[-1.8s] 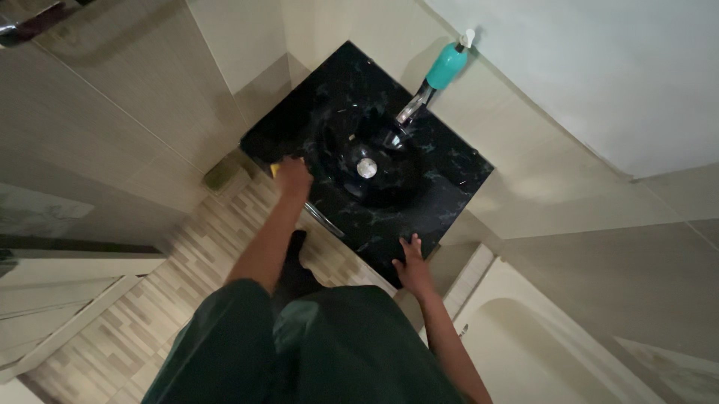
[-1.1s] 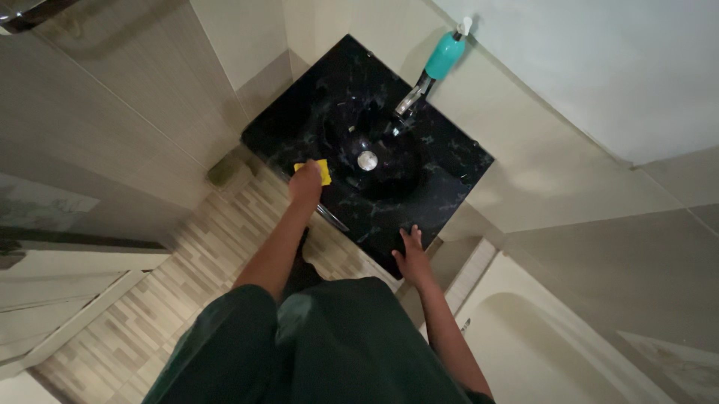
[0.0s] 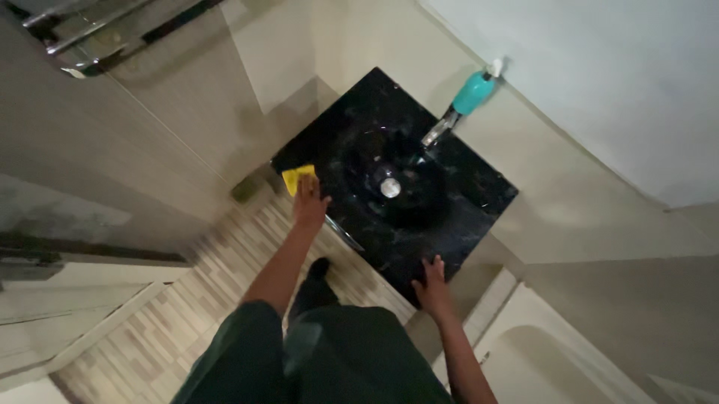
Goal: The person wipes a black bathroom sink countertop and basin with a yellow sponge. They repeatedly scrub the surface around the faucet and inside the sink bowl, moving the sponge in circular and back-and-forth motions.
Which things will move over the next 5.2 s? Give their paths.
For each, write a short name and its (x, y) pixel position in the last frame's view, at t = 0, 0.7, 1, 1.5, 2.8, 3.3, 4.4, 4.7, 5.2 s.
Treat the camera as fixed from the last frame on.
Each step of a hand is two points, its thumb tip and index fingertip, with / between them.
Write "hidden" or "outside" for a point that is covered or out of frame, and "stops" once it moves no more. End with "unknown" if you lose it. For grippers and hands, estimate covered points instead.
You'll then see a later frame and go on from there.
yellow sponge: (299, 180) (313, 170) (315, 172) (302, 139) (307, 171) (318, 198) (327, 219) (267, 166) (270, 165)
left hand: (332, 197)/(321, 179) (320, 178)/(317, 168) (331, 193)/(329, 167) (329, 165)/(320, 133) (343, 196)/(325, 165) (357, 216)/(335, 192) (345, 214)/(316, 210) (279, 156)/(264, 161) (284, 158)/(267, 163)
right hand: (412, 279)/(424, 255) (408, 260)/(428, 256) (408, 253)/(430, 253) (409, 253)/(432, 252) (405, 268)/(432, 252) (408, 284)/(427, 254) (410, 282)/(428, 250) stops

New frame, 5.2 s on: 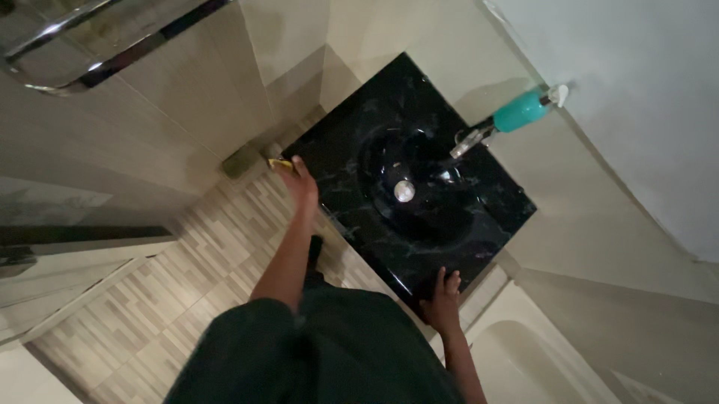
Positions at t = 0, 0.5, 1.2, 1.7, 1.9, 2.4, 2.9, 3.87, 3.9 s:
yellow sponge: (280, 164) (350, 199) (378, 231) (377, 231) (375, 230) (376, 229) (393, 242) (456, 270) (459, 271)
left hand: (297, 160)/(275, 159) (382, 218)/(359, 189) (359, 233)/(367, 221) (372, 238)/(373, 233) (368, 235)/(369, 233) (370, 233)/(365, 226) (296, 228)/(300, 228) (380, 271)/(383, 244) (382, 273)/(385, 246)
right hand: (421, 300)/(444, 266) (419, 300)/(441, 268) (419, 295)/(440, 269) (421, 291)/(435, 270) (395, 272)/(401, 248) (377, 268)/(382, 240) (377, 264)/(389, 241) (428, 284)/(445, 266) (430, 282)/(447, 265)

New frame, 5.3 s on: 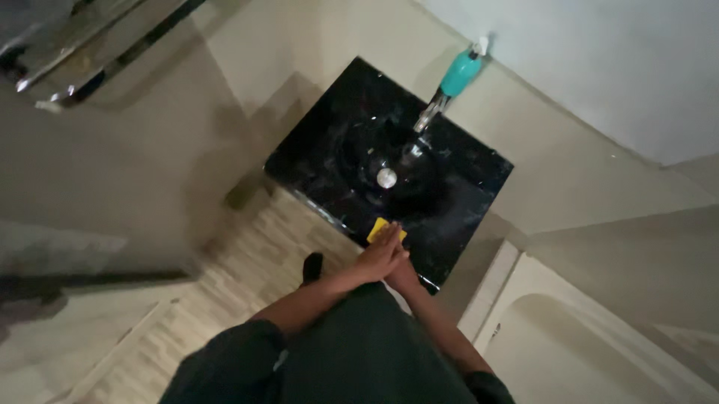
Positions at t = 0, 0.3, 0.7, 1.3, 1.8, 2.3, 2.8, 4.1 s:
yellow sponge: (385, 232) (323, 192) (315, 179) (316, 166) (310, 135) (300, 163) (311, 173) (353, 84)
left hand: (407, 250)/(398, 222) (338, 217)/(327, 184) (331, 204)/(321, 170) (334, 196)/(322, 160) (332, 161)/(318, 129) (322, 189)/(308, 158) (332, 200)/(319, 163) (364, 120)/(361, 80)
right hand: (377, 259)/(381, 237) (393, 238)/(400, 221) (373, 238)/(408, 224) (369, 248)/(409, 227) (370, 249)/(410, 227) (370, 249)/(411, 227) (372, 243)/(409, 223) (355, 242)/(397, 219)

